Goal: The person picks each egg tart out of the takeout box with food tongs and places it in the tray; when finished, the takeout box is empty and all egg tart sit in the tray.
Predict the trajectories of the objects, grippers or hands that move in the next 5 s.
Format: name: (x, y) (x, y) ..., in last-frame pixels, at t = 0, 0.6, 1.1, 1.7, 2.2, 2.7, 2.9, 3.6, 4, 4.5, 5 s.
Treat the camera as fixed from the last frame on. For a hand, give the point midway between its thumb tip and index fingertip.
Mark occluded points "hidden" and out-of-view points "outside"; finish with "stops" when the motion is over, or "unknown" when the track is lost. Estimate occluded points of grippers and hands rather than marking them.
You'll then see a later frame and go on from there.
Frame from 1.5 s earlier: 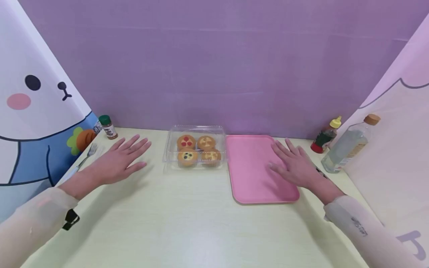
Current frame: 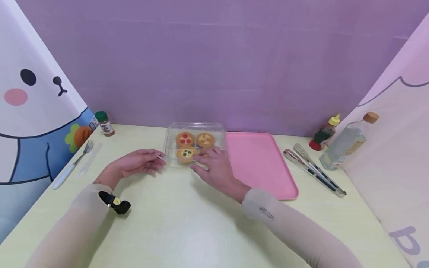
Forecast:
right hand: (190, 162) (172, 163) (168, 161) (168, 162) (166, 161) (166, 161) (167, 160) (168, 159) (166, 146) (166, 145) (171, 133)

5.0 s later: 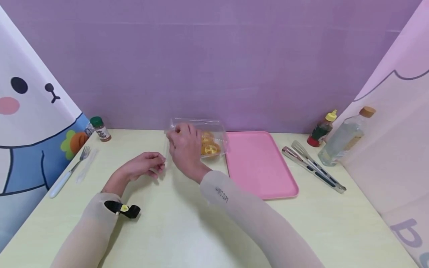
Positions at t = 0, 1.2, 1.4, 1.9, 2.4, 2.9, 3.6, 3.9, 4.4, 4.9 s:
clear plastic hinged takeout box: (197, 140) (197, 133) (197, 132) stops
right hand: (167, 136) (171, 107) (175, 102) (184, 100) (215, 106) (230, 119) (225, 122) stops

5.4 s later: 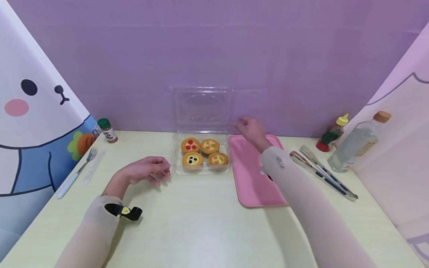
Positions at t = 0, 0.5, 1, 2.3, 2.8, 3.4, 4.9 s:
metal food tongs: (322, 173) (322, 173) hidden (320, 170) (320, 170) (320, 170) (289, 153)
right hand: (235, 122) (249, 134) (285, 147) (320, 168) (320, 173) (322, 175) (293, 157)

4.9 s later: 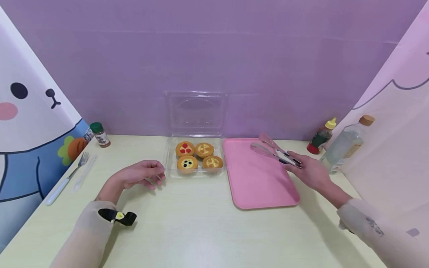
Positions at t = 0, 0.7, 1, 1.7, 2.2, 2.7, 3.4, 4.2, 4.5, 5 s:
metal food tongs: (282, 155) (259, 151) (249, 148) (227, 147) (212, 147) (208, 146) (205, 147) stops
right hand: (285, 159) (264, 157) (254, 154) (231, 150) (216, 150) (211, 148) (209, 149) stops

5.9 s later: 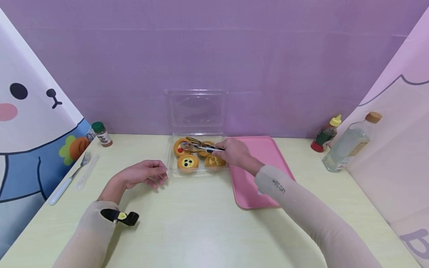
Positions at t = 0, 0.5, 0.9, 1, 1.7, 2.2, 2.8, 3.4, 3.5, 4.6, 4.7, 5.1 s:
metal food tongs: (206, 147) (208, 146) (210, 144) (212, 142) (227, 137) (240, 133) (268, 134) (270, 141) (270, 144) (265, 148) stops
egg tart with red topping: (184, 147) (184, 146) (185, 143) (186, 141) (198, 134) (212, 131) (239, 129) (241, 137) (241, 140) (240, 147) stops
right hand: (211, 150) (212, 150) (214, 147) (216, 146) (231, 141) (244, 138) (271, 139) (273, 146) (273, 148) (270, 152) stops

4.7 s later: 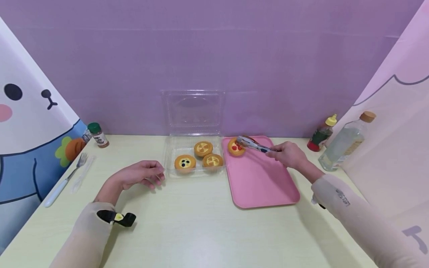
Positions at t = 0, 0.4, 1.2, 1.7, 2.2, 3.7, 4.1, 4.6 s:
metal food tongs: (262, 148) (263, 147) (259, 141) (241, 146) (229, 147) stops
right hand: (267, 152) (267, 152) (262, 145) (244, 150) (232, 151) stops

